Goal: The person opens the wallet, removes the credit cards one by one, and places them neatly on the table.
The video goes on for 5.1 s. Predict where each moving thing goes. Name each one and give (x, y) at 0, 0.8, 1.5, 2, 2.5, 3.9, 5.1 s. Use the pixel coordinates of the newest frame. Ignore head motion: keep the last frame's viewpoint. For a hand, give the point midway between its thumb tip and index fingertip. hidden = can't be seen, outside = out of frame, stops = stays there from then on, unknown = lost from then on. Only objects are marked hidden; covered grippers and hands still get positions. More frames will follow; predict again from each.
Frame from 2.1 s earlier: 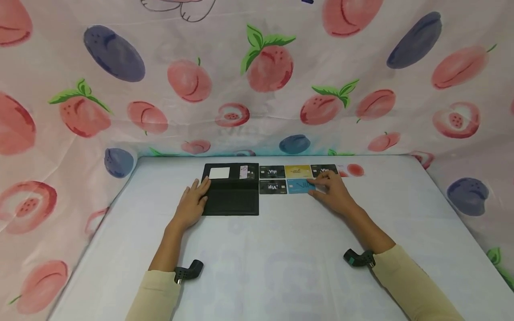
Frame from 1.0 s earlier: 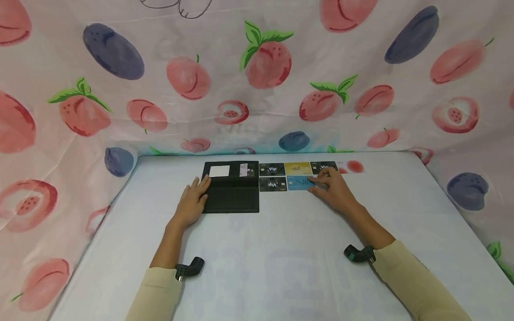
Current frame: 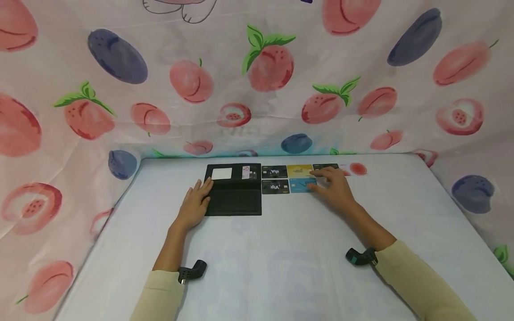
right hand: (309, 180) (288, 177) (272, 173) (263, 172) (260, 172) (249, 171) (247, 171)

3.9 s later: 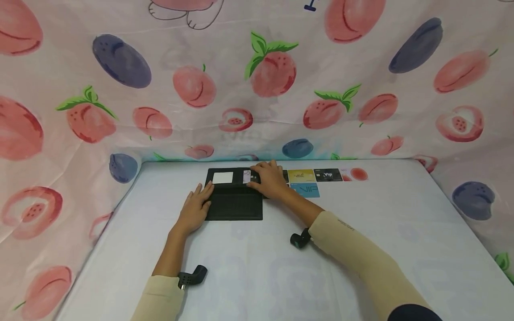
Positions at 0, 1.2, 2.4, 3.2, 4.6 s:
pale pink card: (247, 177) (247, 177) (250, 177) (250, 177) (260, 176)
right hand: (250, 175) (248, 175) (255, 174) (252, 175) (265, 176)

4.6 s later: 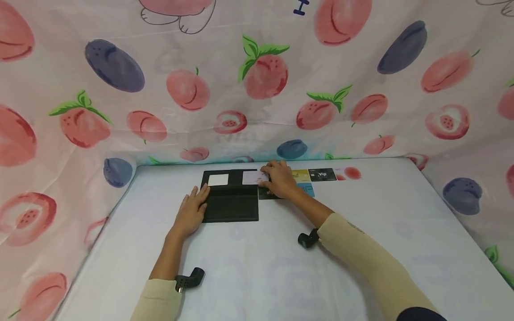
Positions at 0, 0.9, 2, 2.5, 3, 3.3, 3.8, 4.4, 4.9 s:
pale pink card: (255, 177) (268, 179) (283, 180) (297, 181) (312, 184) (321, 185) (327, 188) stops
right hand: (261, 177) (273, 178) (288, 179) (302, 180) (317, 182) (326, 185) (333, 187) stops

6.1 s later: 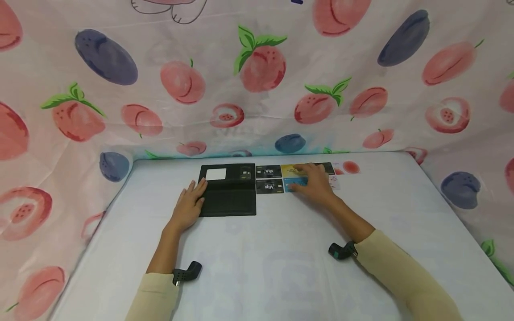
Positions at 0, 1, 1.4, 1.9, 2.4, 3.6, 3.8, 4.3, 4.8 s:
right hand: (293, 175) (266, 173) (257, 174) (250, 173) (245, 171) (250, 171) (250, 170) (246, 172) (251, 171)

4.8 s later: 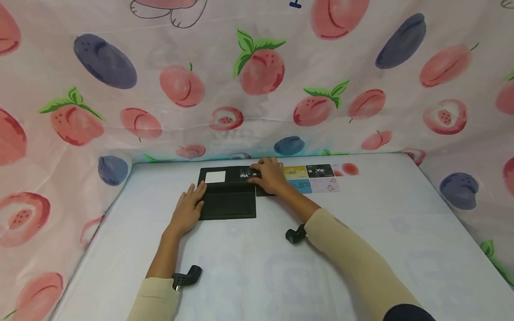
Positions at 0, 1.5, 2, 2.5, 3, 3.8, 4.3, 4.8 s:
black VIP card: (248, 174) (265, 177) (271, 177) (279, 177) (287, 178) (299, 180) (308, 180) (320, 180)
right hand: (250, 173) (270, 174) (277, 175) (285, 175) (292, 176) (305, 177) (314, 178) (326, 178)

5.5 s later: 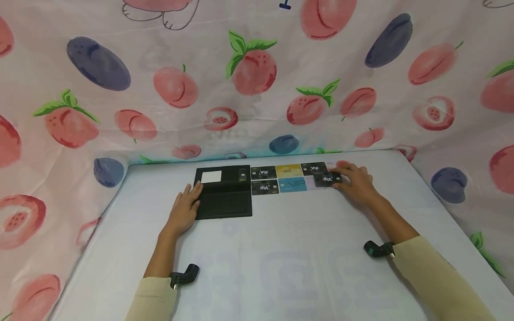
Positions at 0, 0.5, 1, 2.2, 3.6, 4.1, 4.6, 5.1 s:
black VIP card: (328, 179) (337, 179) (342, 180) (347, 181) stops
right hand: (333, 177) (343, 178) (348, 178) (354, 180) (352, 179) (353, 179) (352, 179) (345, 177)

